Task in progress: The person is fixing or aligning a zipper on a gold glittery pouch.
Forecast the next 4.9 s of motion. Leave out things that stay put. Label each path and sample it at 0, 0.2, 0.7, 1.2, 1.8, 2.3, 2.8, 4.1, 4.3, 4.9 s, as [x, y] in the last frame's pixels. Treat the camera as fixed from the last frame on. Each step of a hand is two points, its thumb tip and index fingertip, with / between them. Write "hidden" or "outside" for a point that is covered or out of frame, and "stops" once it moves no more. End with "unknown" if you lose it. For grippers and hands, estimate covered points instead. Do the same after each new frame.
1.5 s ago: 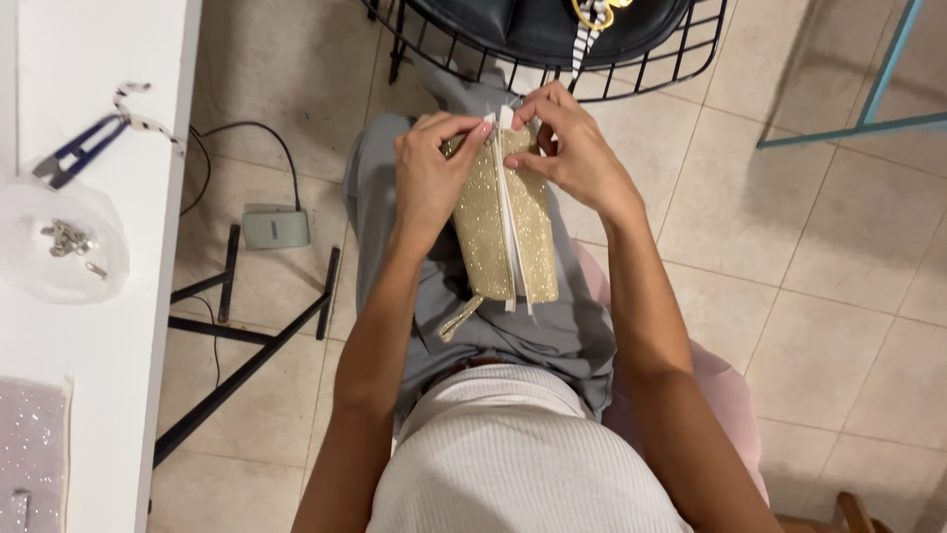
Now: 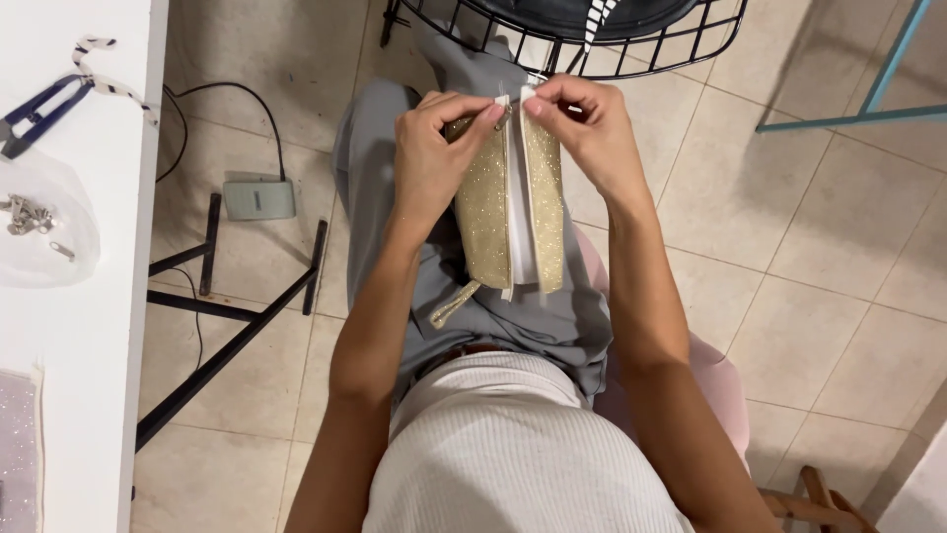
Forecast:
left hand: [503, 111]/[504, 102] [502, 111]/[502, 104] [504, 114]/[504, 106] [505, 115]/[504, 108] [506, 115]/[504, 109] [503, 107]/[507, 108] [505, 131]/[507, 116] [504, 124]/[505, 124] [503, 126]/[506, 125] [508, 131]/[507, 134]
right hand: [523, 103]/[521, 109] [516, 112]/[520, 119] [519, 98]/[527, 104] [518, 99]/[523, 105] [519, 97]/[526, 108] [518, 139]/[527, 123] [497, 135]/[502, 135] [503, 144]/[505, 140] stops

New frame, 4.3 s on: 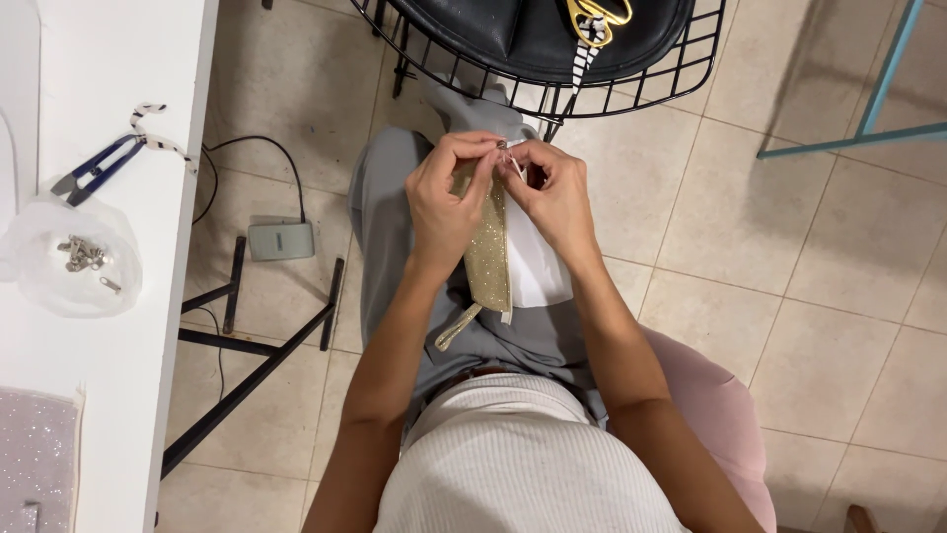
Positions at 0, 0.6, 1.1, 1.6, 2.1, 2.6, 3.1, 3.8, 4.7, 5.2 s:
left hand: [492, 151]/[493, 149] [496, 155]/[495, 157] [496, 154]/[490, 161] [506, 154]/[497, 166] [510, 154]/[505, 145] [506, 154]/[501, 161] [507, 153]/[506, 175] [511, 150]/[499, 171] [496, 155]/[486, 135] [502, 171]/[489, 164]
right hand: [496, 168]/[497, 164] [499, 168]/[498, 161] [520, 179]/[519, 164] [509, 164]/[515, 154] [518, 161]/[518, 156] [538, 155]/[534, 162] [531, 163]/[534, 166] [533, 150]/[528, 149] [563, 136]/[551, 136] [548, 147]/[540, 145]

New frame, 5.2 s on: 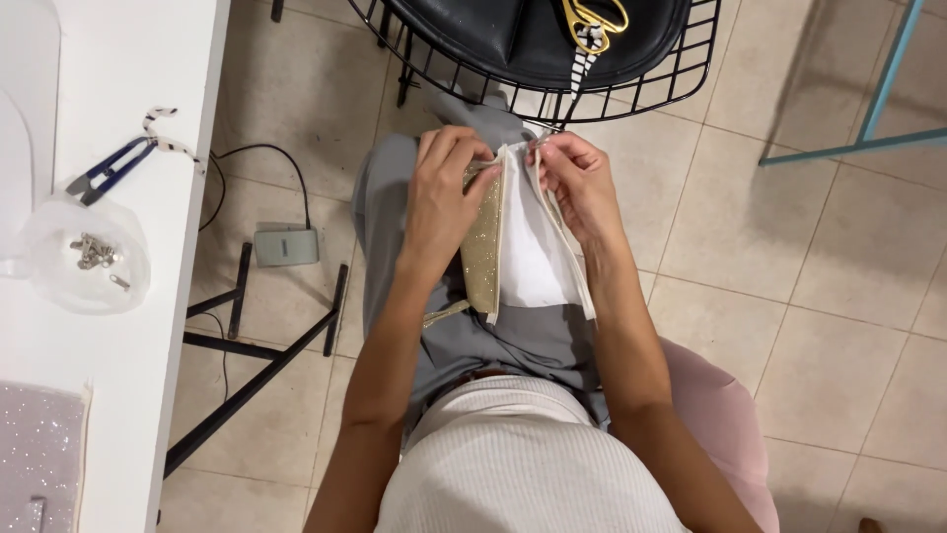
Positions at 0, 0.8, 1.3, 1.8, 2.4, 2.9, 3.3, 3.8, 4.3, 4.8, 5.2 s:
gold glittery zipper pouch: [516, 230] [505, 217] [504, 218] [497, 216] [499, 217] [497, 216] [498, 217] [500, 216] stops
left hand: [500, 169]/[486, 162] [493, 134]/[479, 134] [496, 169]/[477, 143] [494, 151]/[488, 139] [495, 154]/[483, 129] [500, 146]/[490, 144] [497, 146]/[487, 138] [495, 133]/[491, 132] [503, 130]/[499, 129] [499, 127]/[496, 128] [493, 128]/[488, 128]
right hand: [545, 148]/[537, 146] [508, 128]/[505, 130] [511, 124]/[509, 122] [507, 128]/[503, 128] [507, 124]/[504, 123] [507, 121]/[503, 123] [506, 122]/[502, 124] [511, 121]/[507, 120] [514, 123]/[511, 122] [498, 133]/[495, 129] [497, 136]/[492, 129]

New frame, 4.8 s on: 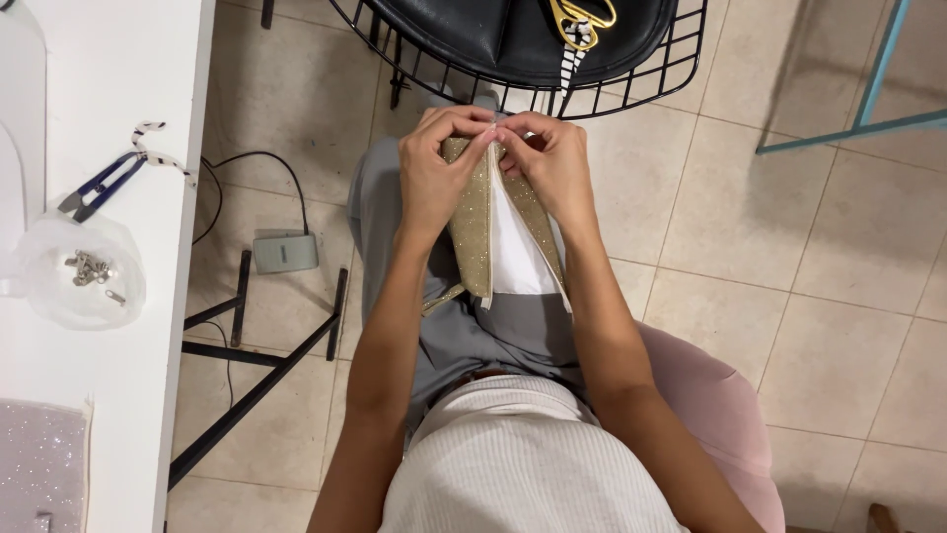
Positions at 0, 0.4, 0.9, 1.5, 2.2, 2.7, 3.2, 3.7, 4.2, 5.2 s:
left hand: [497, 129]/[493, 131] [490, 130]/[485, 130] [493, 129]/[488, 131] [498, 133]/[492, 133] [495, 137]/[493, 136] [517, 152]/[512, 151] [506, 152]/[506, 152] [502, 146]/[503, 149] stops
right hand: [496, 135]/[492, 130] [494, 137]/[490, 131] [498, 139]/[493, 133] [499, 140]/[494, 134] [498, 140]/[495, 132] [531, 136]/[523, 128] [520, 140]/[520, 135] [517, 145]/[513, 136] [508, 146]/[505, 143] [504, 149]/[508, 140]

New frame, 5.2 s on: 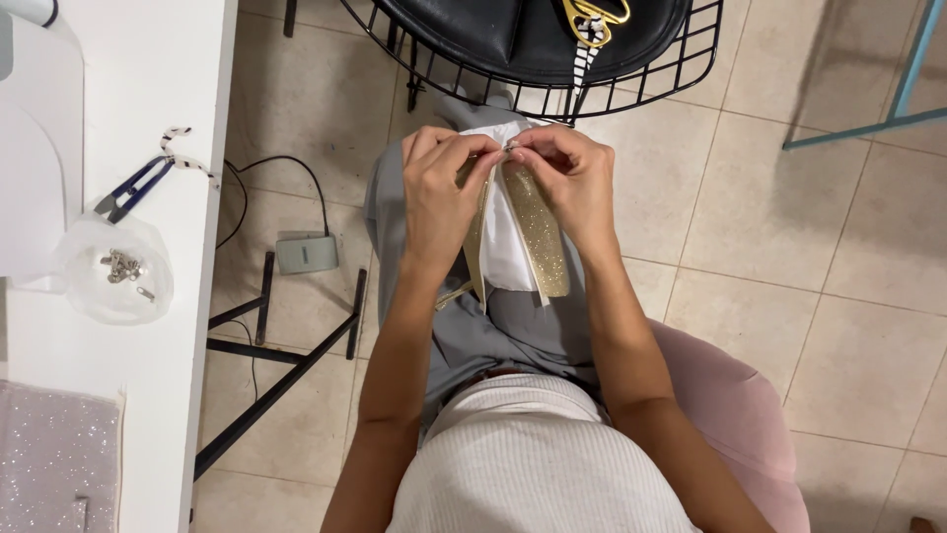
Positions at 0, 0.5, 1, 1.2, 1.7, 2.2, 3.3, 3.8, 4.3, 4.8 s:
gold glittery zipper pouch: [513, 218] [510, 217] [508, 216] [502, 212] [497, 200] [491, 193] [506, 196] [507, 202] [557, 339] [552, 364]
right hand: [505, 151]/[508, 142] [508, 151]/[506, 147] [509, 151]/[508, 149] [513, 150]/[510, 147] [504, 153]/[507, 149] [499, 145]/[500, 144] [513, 148]/[533, 129] [498, 181]/[514, 176] [460, 325]/[479, 316] [538, 319]/[555, 322]

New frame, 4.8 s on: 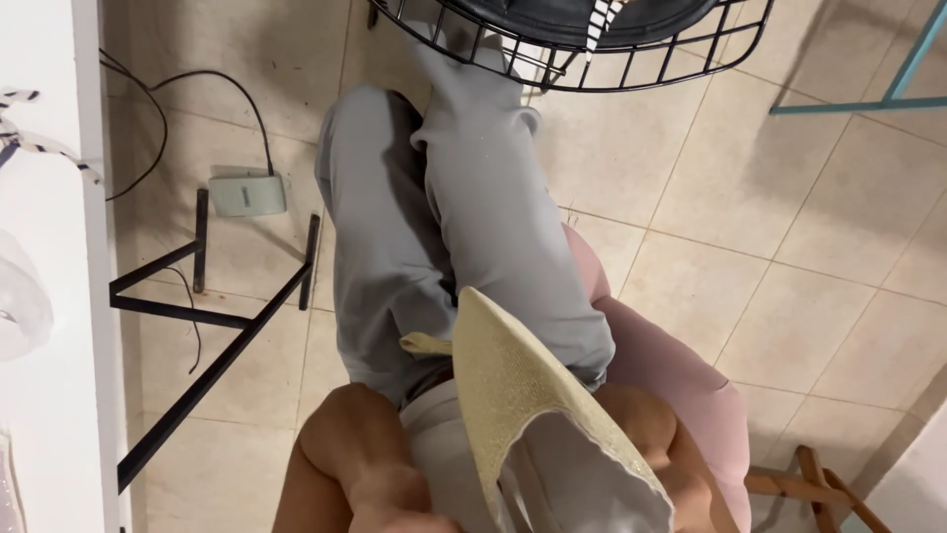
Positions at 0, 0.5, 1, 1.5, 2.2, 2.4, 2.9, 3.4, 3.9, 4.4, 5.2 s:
gold glittery zipper pouch: [547, 429] [571, 250] [489, 213] [484, 201] [463, 195] [465, 192] [478, 209] [474, 204] [481, 207] [470, 207] [494, 357]
left hand: [429, 376]/[442, 387] [462, 341]/[468, 341] [435, 254]/[432, 279] [405, 238]/[417, 259] [364, 239]/[378, 227] [367, 237]/[382, 226] [395, 241]/[403, 221] [404, 256]/[394, 220] [412, 247]/[401, 210] [420, 251]/[404, 212] [501, 324]/[457, 310]
right hand: [538, 386]/[557, 385] [558, 332]/[563, 349] [452, 271]/[456, 270] [498, 225]/[501, 234] [583, 191]/[579, 196] [594, 184]/[591, 190] [581, 182]/[588, 156] [576, 190]/[598, 186] [622, 176]/[622, 182] [587, 201]/[590, 197] [639, 365]/[636, 359]

